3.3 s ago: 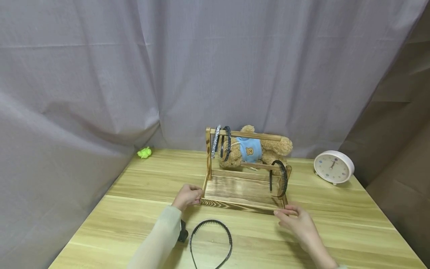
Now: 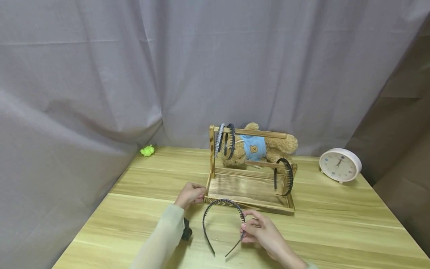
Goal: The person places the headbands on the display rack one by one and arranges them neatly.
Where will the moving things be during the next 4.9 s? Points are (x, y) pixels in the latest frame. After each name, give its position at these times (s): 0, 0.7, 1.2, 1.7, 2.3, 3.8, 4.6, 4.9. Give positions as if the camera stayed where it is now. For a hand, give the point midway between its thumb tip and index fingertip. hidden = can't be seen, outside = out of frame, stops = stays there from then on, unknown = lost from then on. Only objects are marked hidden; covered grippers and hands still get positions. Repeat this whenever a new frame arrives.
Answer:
black toothed headband with blue trim: (225, 201) (235, 187) (240, 179) (245, 173) (246, 167) (250, 157) (258, 157) (262, 157)
right hand: (247, 217) (257, 208) (262, 201) (265, 194) (263, 189) (262, 181) (268, 180) (271, 181)

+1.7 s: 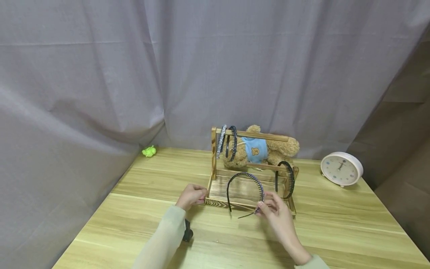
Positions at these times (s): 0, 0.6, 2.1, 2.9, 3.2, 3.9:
black toothed headband with blue trim: (247, 175) (247, 169) (251, 159) (259, 159) (263, 159) (269, 161)
right hand: (266, 196) (264, 192) (263, 183) (269, 183) (272, 183) (276, 185)

